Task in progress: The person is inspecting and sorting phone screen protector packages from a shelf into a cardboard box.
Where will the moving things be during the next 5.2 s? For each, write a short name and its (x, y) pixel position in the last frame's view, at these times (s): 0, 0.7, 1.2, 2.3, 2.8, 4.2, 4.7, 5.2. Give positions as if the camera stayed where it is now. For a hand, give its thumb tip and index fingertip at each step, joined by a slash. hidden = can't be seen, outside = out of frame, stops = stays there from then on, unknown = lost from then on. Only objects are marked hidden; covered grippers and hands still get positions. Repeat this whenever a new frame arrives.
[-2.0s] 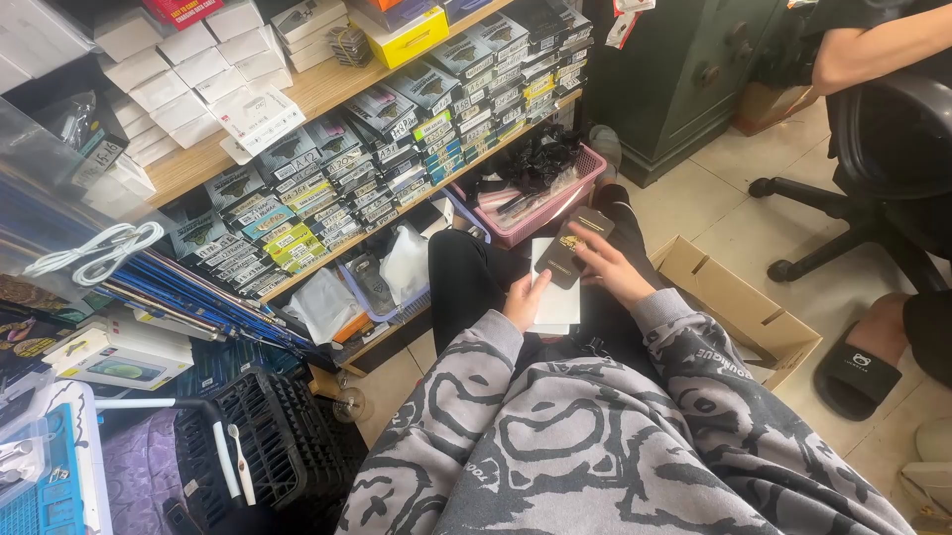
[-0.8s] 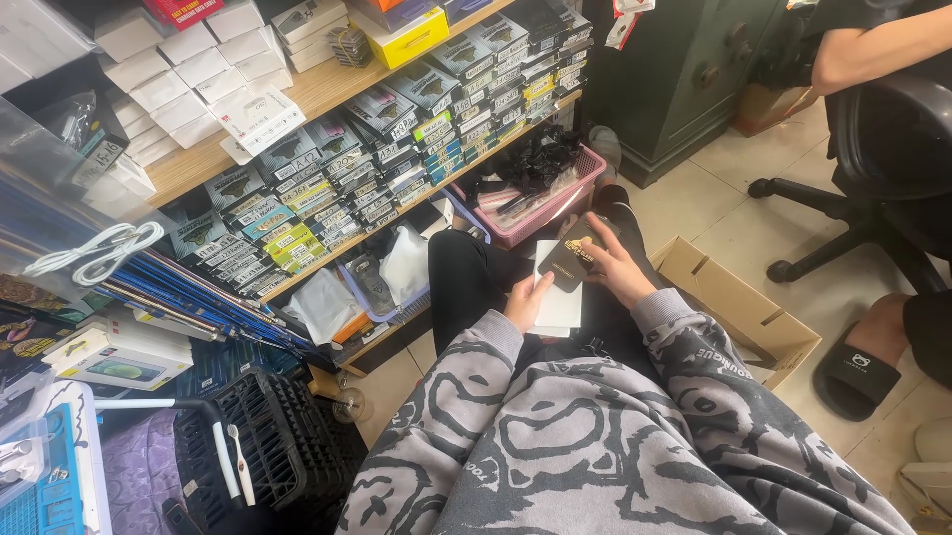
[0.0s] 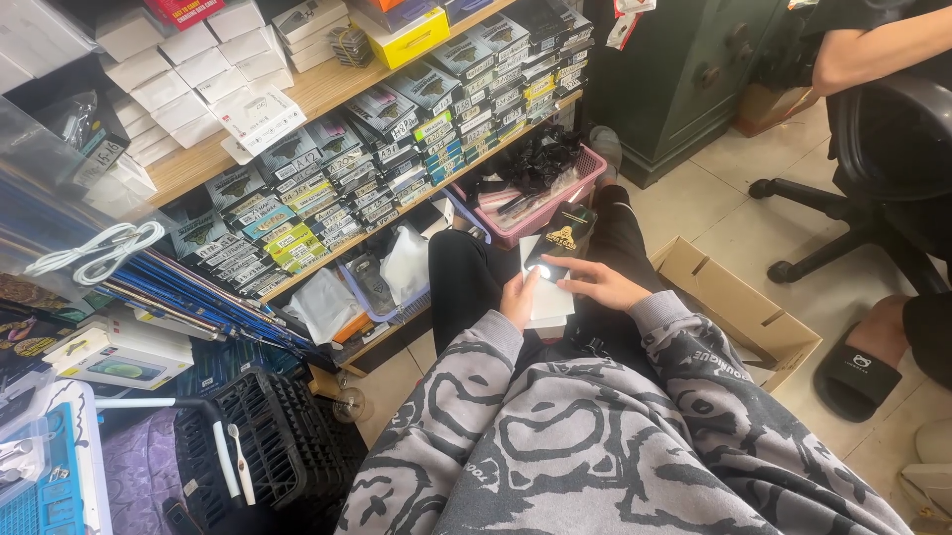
black screen protector with gold logo: (559, 242) (555, 238) (570, 249) (576, 251) (575, 245) (584, 233) stops
left hand: (540, 267)/(547, 278) (538, 267)/(545, 277) (551, 270)/(555, 285) (555, 273)/(558, 289) (561, 274)/(560, 290) (564, 280)/(564, 287) (563, 278)/(566, 298) (554, 275)/(559, 289)
right hand: (554, 280)/(541, 258) (556, 280)/(544, 278) (581, 244)/(588, 217) (568, 253)/(557, 240) (580, 245)/(585, 234) (590, 235)/(598, 236) (595, 232)/(598, 220) (597, 231)/(598, 223)

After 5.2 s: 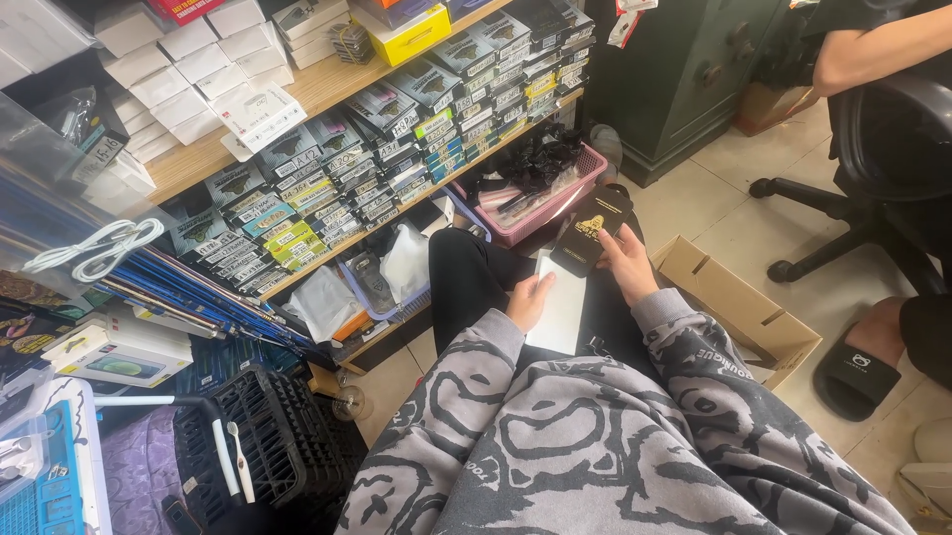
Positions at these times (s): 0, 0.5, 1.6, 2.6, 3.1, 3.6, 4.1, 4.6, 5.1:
white paper sleeve: (559, 308) (565, 309) (564, 308) (563, 290) (590, 264) (722, 295) (722, 346) (713, 350) (713, 350)
stack of white paper sleeves: hidden hidden hidden (539, 261) (550, 297) (554, 293) stops
left hand: (556, 274)/(560, 288) (567, 283)/(564, 286) (560, 276)/(563, 278) (557, 275)/(561, 282) (547, 267)/(557, 269) (546, 274)/(566, 278) stops
right hand: (599, 229)/(599, 221) (596, 229)/(600, 216) (593, 245)/(601, 212) (588, 244)/(587, 237) (613, 234)/(616, 222) (762, 307)/(767, 297) (723, 365)/(731, 364) (710, 337)/(727, 340) (675, 255)/(685, 253)

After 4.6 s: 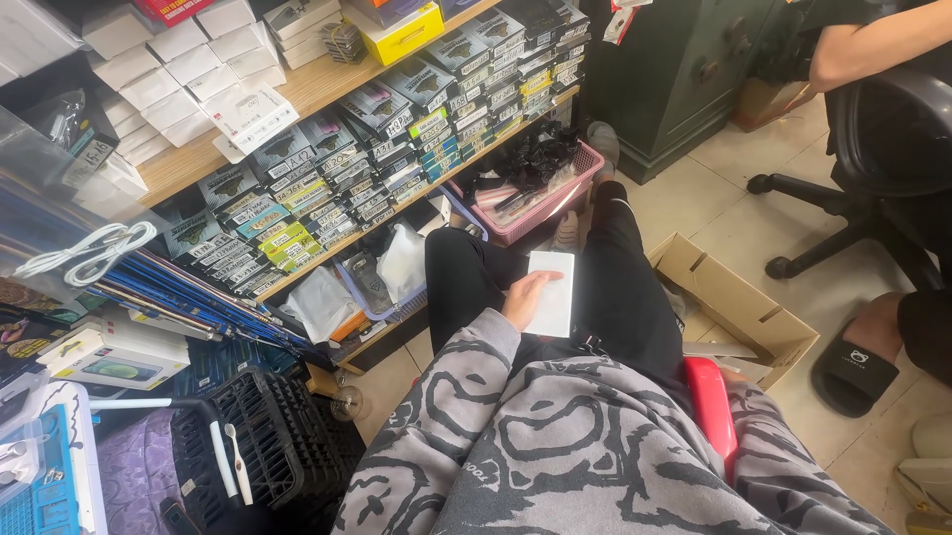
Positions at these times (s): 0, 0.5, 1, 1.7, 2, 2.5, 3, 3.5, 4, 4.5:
stack of white paper sleeves: (550, 294) (552, 302) (557, 306) (564, 305) (566, 303) (560, 296) (559, 311) stops
black screen protector with red graphic: hidden hidden hidden (581, 250) (595, 249) (631, 231) (580, 258) (570, 254) (574, 254) (579, 260)
left hand: (544, 275)/(561, 275) (556, 293)/(558, 281) (571, 308)/(559, 275) (572, 297)/(562, 300) (572, 296)/(563, 300) (560, 287)/(554, 294) (558, 284)/(559, 292) (552, 280)/(554, 284) (554, 280)/(557, 283) (557, 284)/(559, 290)
right hand: (707, 339)/(724, 342) (670, 257)/(681, 255) (573, 260)/(570, 263) (588, 246)/(587, 252) (603, 233)/(598, 246) (648, 223)/(641, 232) (588, 241)/(595, 246) (562, 269)/(556, 245) (569, 256)/(560, 237) (570, 258)/(566, 231)

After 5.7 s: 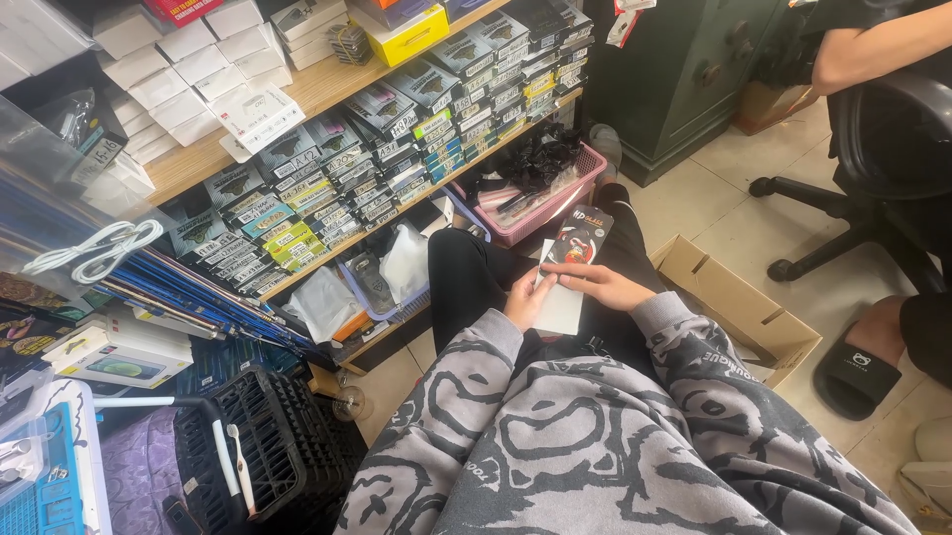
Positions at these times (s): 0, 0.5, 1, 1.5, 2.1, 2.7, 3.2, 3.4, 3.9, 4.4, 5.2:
right hand: (560, 277)/(542, 267) (594, 237)/(591, 215) (560, 270)/(547, 254) (577, 248)/(564, 237) (578, 248)/(572, 229) (584, 240)/(575, 225) (594, 239)/(585, 225) (566, 262)/(553, 255) (562, 269)/(548, 273) (595, 235)/(612, 209) (568, 257)/(554, 251)

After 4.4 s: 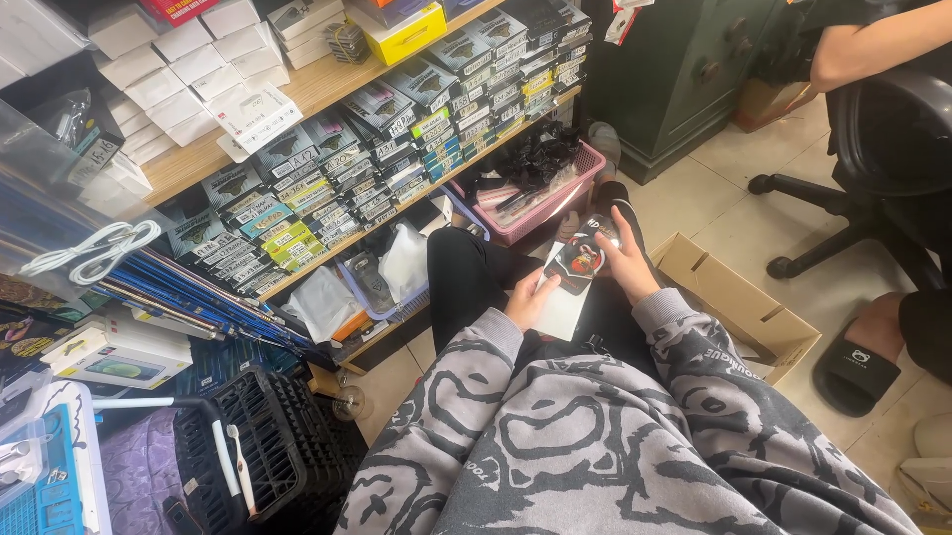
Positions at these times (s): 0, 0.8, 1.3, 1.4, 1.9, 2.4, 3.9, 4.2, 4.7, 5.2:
right hand: (595, 233)/(612, 207) (568, 256)/(554, 249) (584, 245)/(585, 217) (572, 254)/(570, 225) (558, 271)/(543, 260) (596, 235)/(606, 207) (556, 279)/(540, 265) (579, 245)/(568, 229) (582, 243)/(581, 220) (563, 265)/(549, 254)

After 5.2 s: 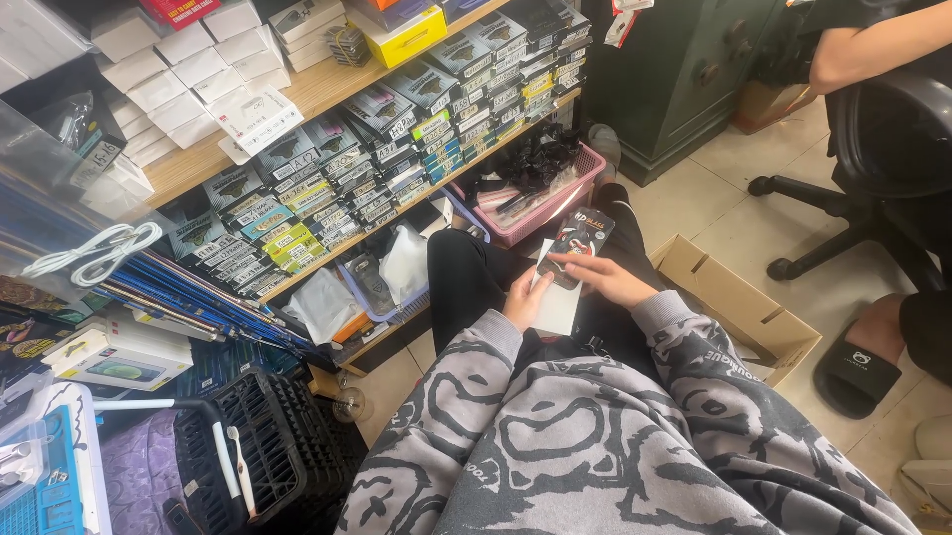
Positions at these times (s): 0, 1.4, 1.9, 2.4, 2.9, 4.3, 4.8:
right hand: (563, 265)/(549, 255) (565, 258)/(552, 254) (594, 241)/(609, 211) (559, 274)/(544, 266) (561, 276)/(547, 276) (578, 246)/(579, 221) (582, 244)/(581, 244)

